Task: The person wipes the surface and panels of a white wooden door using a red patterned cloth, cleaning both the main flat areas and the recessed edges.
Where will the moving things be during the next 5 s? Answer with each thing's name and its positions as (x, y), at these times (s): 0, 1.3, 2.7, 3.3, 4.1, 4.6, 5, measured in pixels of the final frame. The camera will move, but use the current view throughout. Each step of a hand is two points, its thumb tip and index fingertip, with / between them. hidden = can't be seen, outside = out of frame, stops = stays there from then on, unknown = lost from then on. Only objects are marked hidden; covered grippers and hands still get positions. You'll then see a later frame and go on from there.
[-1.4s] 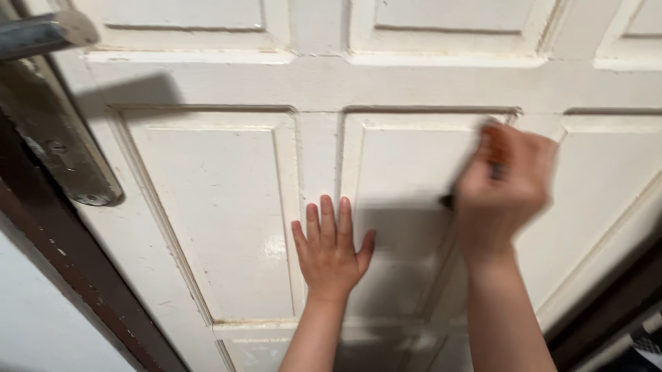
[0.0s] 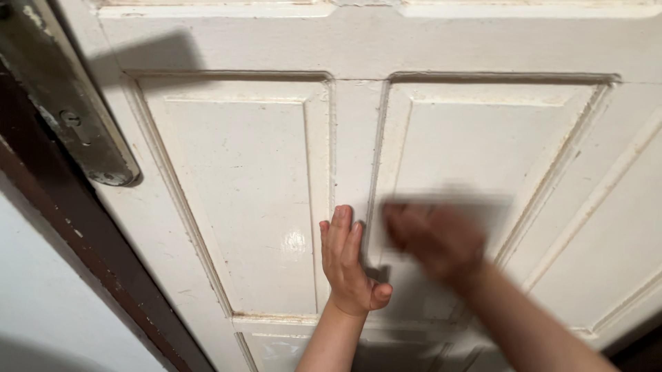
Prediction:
red patterned cloth: (398, 220) (517, 247) outside outside outside (622, 337) (517, 348)
left hand: (386, 287)/(358, 223) (455, 295)/(430, 252) (520, 299)/(503, 269) (556, 317)/(547, 296) (560, 328)/(554, 306) (579, 349)/(565, 302) outside
right hand: (389, 215)/(393, 207) (507, 260)/(525, 246) outside outside outside (627, 350)/(634, 336) (530, 359)/(532, 341)

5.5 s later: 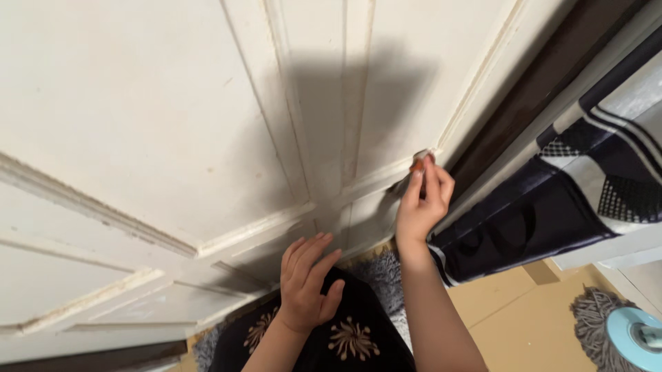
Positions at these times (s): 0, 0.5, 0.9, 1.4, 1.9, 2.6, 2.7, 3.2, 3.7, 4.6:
red patterned cloth: (419, 163) (403, 178) (403, 178) (390, 190) (340, 211) (366, 203) (346, 208) (354, 212) (351, 212) (142, 278)
left hand: (341, 277)/(337, 250) (346, 281)/(342, 256) (331, 282)/(326, 259) (313, 281)/(311, 258) (320, 279)/(316, 256) (278, 300)/(273, 276) (289, 298)/(285, 274) (296, 289)/(292, 267) (277, 297)/(273, 278) (144, 343)/(143, 320)
right hand: (415, 173)/(418, 161) (399, 187)/(402, 179) (400, 186)/(410, 178) (390, 190)/(388, 190) (340, 215)/(345, 204) (378, 193)/(379, 185) (358, 201)/(361, 193) (372, 201)/(367, 198) (364, 204)/(363, 199) (157, 284)/(141, 278)

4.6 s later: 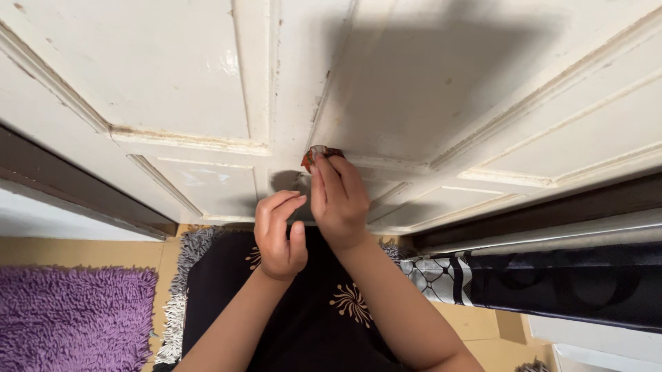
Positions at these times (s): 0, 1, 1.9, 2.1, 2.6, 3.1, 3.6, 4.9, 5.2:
red patterned cloth: (316, 158) (388, 164) (105, 156) (109, 133) (179, 132) (152, 124) (133, 122) (119, 129) (98, 124)
left hand: (300, 218)/(300, 196) (293, 220)/(293, 203) (124, 165)/(78, 146) (113, 148)/(84, 123) (177, 138)/(174, 130) (153, 141)/(156, 134) (130, 138)/(135, 118) (117, 136)/(100, 117) (93, 141)/(77, 112)
right hand: (320, 171)/(320, 158) (381, 172)/(385, 165) (291, 110)/(287, 102) (304, 95)/(308, 71) (288, 100)/(307, 74) (293, 96)/(311, 70) (295, 96)/(312, 73) (299, 95)/(313, 71) (300, 90)/(313, 72)

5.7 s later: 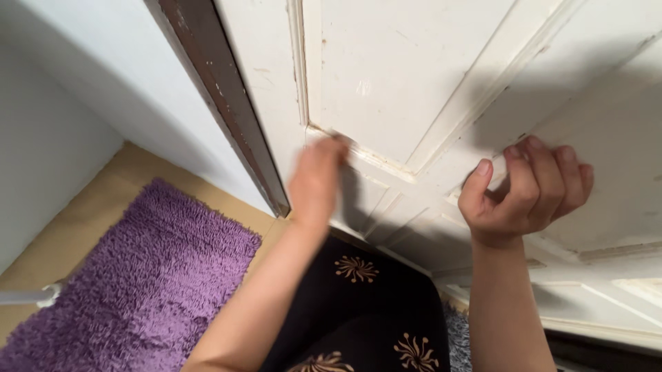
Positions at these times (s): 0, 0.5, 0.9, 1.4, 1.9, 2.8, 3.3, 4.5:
red patterned cloth: (340, 148) (331, 143) (349, 153) (410, 185) (414, 186) (320, 139) (317, 138) (358, 166)
left hand: (336, 157)/(342, 143) (323, 153)/(327, 137) (343, 162)/(352, 150) (397, 202)/(405, 178) (405, 196)/(412, 170) (314, 149)/(315, 134) (311, 149)/(309, 127) (351, 177)/(358, 168)

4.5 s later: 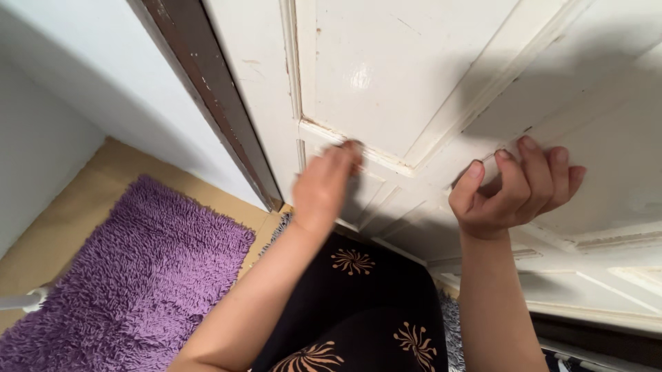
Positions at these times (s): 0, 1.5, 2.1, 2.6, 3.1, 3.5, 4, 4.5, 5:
red patterned cloth: (354, 155) (370, 163) (329, 148) (319, 139) (311, 133) (298, 122) (305, 124) (311, 126) (369, 157)
left hand: (347, 167)/(353, 157) (364, 175)/(371, 164) (325, 158)/(322, 138) (310, 141)/(311, 129) (314, 139)/(306, 130) (301, 128)/(298, 121) (303, 126)/(303, 120) (320, 136)/(321, 126) (377, 159)/(374, 151)

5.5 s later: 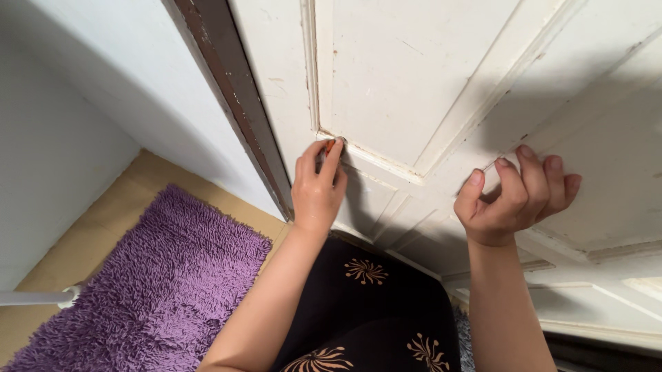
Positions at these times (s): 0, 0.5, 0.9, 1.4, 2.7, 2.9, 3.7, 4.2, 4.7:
red patterned cloth: (331, 148) (322, 131) (322, 127) (316, 127) (354, 146) (368, 155) (318, 132) (371, 156) (402, 171)
left hand: (339, 162)/(340, 140) (315, 144)/(316, 124) (315, 137)/(317, 121) (313, 139)/(315, 125) (354, 155)/(356, 143) (365, 167)/(371, 157) (319, 132)/(315, 128) (373, 161)/(378, 151) (395, 176)/(398, 168)

